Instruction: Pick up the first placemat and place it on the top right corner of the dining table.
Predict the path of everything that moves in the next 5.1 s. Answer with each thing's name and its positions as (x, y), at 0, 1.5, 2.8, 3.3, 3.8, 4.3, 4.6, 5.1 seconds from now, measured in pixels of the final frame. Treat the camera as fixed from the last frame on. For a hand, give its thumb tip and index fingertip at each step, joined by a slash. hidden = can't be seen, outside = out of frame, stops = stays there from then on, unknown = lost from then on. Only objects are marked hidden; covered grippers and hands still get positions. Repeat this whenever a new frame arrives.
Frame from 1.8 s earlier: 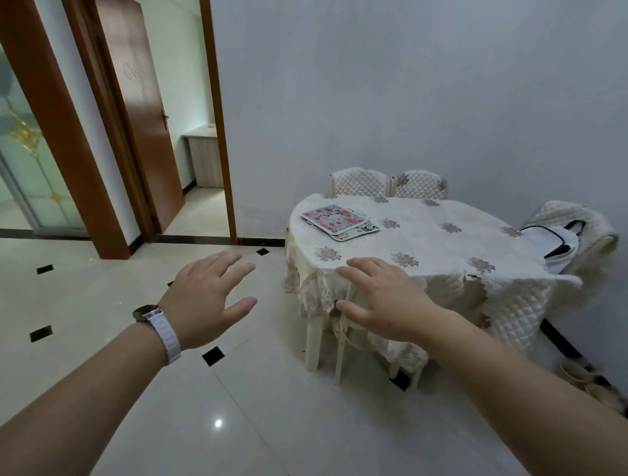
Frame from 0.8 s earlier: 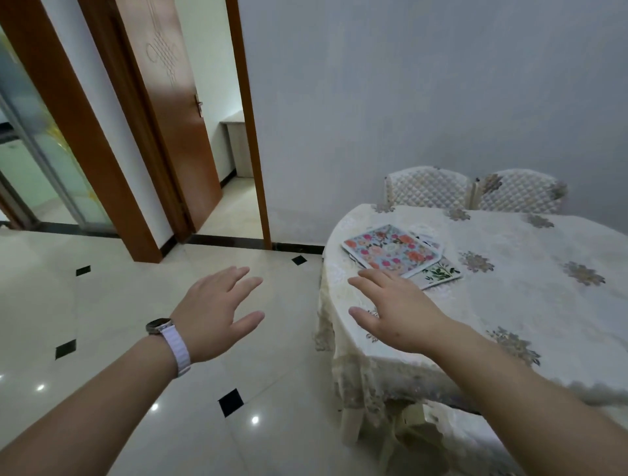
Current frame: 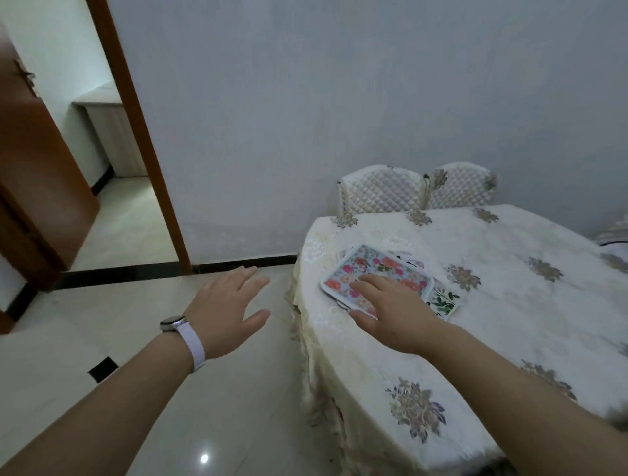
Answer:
blue placemat with pink flowers: (378, 280) (379, 285) (393, 289) (427, 326) outside outside outside hidden
left hand: (270, 306)/(269, 273) (341, 262)/(339, 258) (352, 260)/(360, 256) (378, 284)/(385, 279) (444, 432)/(456, 428) outside outside outside
right hand: (352, 309)/(350, 277) (396, 294)/(410, 301) (410, 311)/(416, 308) (435, 372)/(446, 364) outside unknown

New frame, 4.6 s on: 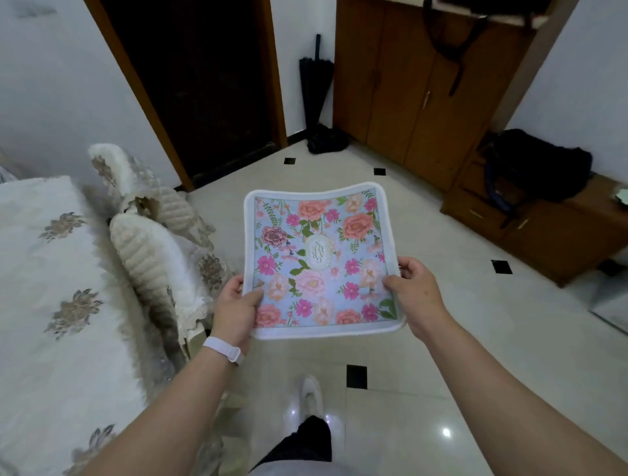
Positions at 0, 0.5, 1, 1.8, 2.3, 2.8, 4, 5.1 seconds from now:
blue placemat with pink flowers: (318, 255) (312, 163) (306, 112) (260, 71) (193, 65) (143, 76) outside outside
left hand: (262, 291)/(260, 280) (270, 195)/(268, 188) (269, 145)/(267, 139) (233, 96)/(229, 90) (172, 92)/(167, 88) (125, 98)/(120, 98) outside outside
right hand: (386, 281)/(384, 265) (366, 183)/(366, 175) (352, 129)/(350, 119) (301, 85)/(297, 78) (229, 67)/(226, 63) (181, 75)/(177, 72) (30, 98)/(25, 97) outside

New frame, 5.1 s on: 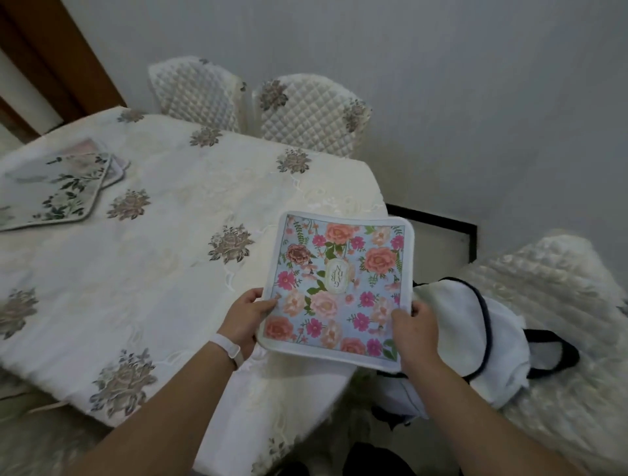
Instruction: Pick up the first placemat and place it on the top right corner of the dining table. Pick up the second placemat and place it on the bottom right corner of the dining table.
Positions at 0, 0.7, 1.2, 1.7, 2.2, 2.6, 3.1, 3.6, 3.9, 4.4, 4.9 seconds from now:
blue placemat with pink flowers: (337, 282) (333, 281) (317, 285) (306, 290) (329, 281) (333, 280) (328, 278) (326, 273) stops
left hand: (278, 301)/(277, 297) (308, 307)/(302, 302) (339, 343)/(330, 333) (301, 358)/(288, 344) (283, 326)/(281, 314) (271, 304)/(270, 288) (259, 308)/(257, 292) (261, 328)/(253, 314) (250, 319)/(246, 304) outside/(136, 463) outside
right hand: (396, 312)/(394, 307) (400, 295)/(395, 286) (352, 329)/(358, 315) (368, 293)/(369, 287) (390, 312)/(387, 304) (376, 334)/(374, 328) (368, 335)/(363, 330) (387, 314)/(393, 303) (334, 290)/(328, 270) (218, 399)/(199, 368) outside

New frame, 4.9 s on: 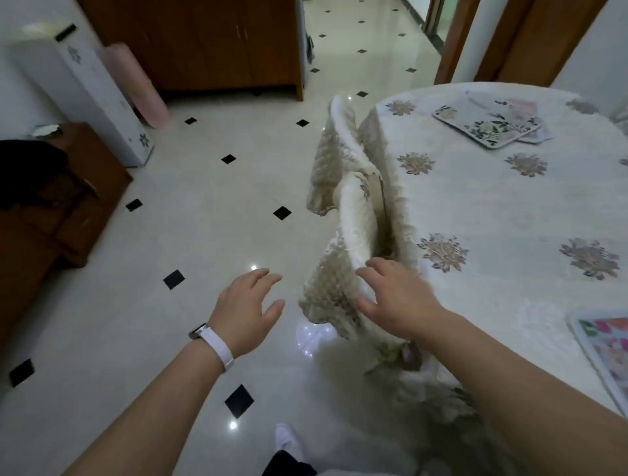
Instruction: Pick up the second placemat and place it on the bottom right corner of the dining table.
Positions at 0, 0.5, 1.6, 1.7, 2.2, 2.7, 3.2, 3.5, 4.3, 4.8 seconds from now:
left hand: (281, 300)/(278, 278) (152, 262)/(158, 245) (218, 95)/(221, 95) (221, 85)/(226, 86) (235, 42)/(244, 44) (290, 28)/(297, 31) (356, 11)/(365, 16) (385, 15)/(392, 22) (443, 15)/(451, 25) (476, 51)/(486, 61)
right hand: (355, 294)/(356, 269) (225, 240)/(232, 219) (256, 94)/(261, 93) (257, 87)/(263, 86) (261, 45)/(270, 44) (316, 34)/(324, 34) (377, 19)/(387, 22) (400, 27)/(411, 30) (444, 30)/(454, 37) (463, 71)/(471, 81)

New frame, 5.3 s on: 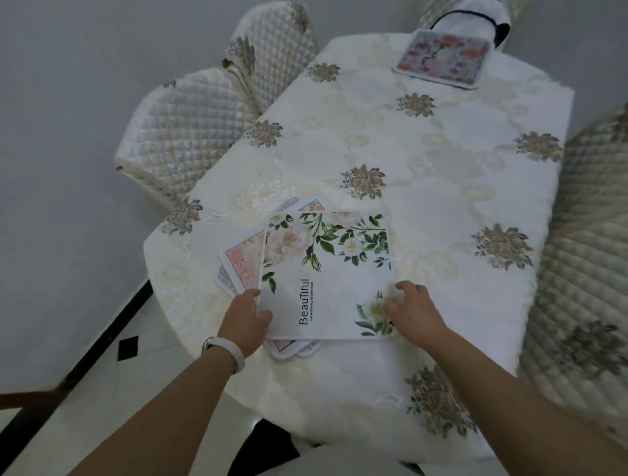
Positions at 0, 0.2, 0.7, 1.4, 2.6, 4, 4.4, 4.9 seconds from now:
white leafy placemat printed "Beautiful": (328, 273) (327, 274) (318, 276) (367, 304) outside outside outside outside
left hand: (268, 309)/(260, 291) (267, 298)/(262, 285) (253, 286)/(256, 278) (292, 283)/(305, 270) outside outside outside outside
right hand: (386, 303)/(395, 285) (383, 298)/(400, 283) (370, 314)/(372, 311) (406, 374)/(414, 367) outside outside outside outside

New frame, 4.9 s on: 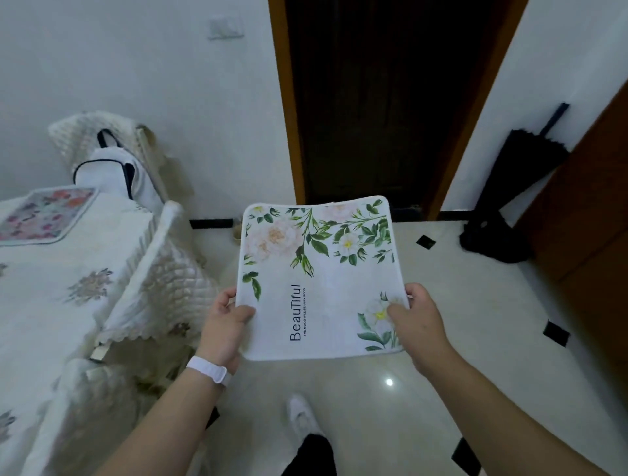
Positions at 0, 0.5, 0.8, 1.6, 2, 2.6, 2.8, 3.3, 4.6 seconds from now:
white leafy placemat printed "Beautiful": (320, 278) (227, 191) (158, 192) (75, 207) (65, 245) (81, 261) (73, 267) (61, 281) (68, 271)
left hand: (251, 311)/(248, 293) (180, 222)/(176, 212) (115, 234)/(108, 223) (53, 247)/(39, 242) (44, 285)/(29, 285) (59, 306)/(51, 306) (74, 304)/(67, 304) (89, 311)/(75, 317) (62, 318)/(46, 333)
right hand: (393, 308)/(390, 297) (286, 203)/(281, 194) (219, 190)/(211, 181) (125, 189)/(117, 184) (111, 219)/(103, 220) (132, 240)/(129, 241) (128, 257)/(124, 254) (111, 283)/(112, 287) (126, 234)/(130, 231)

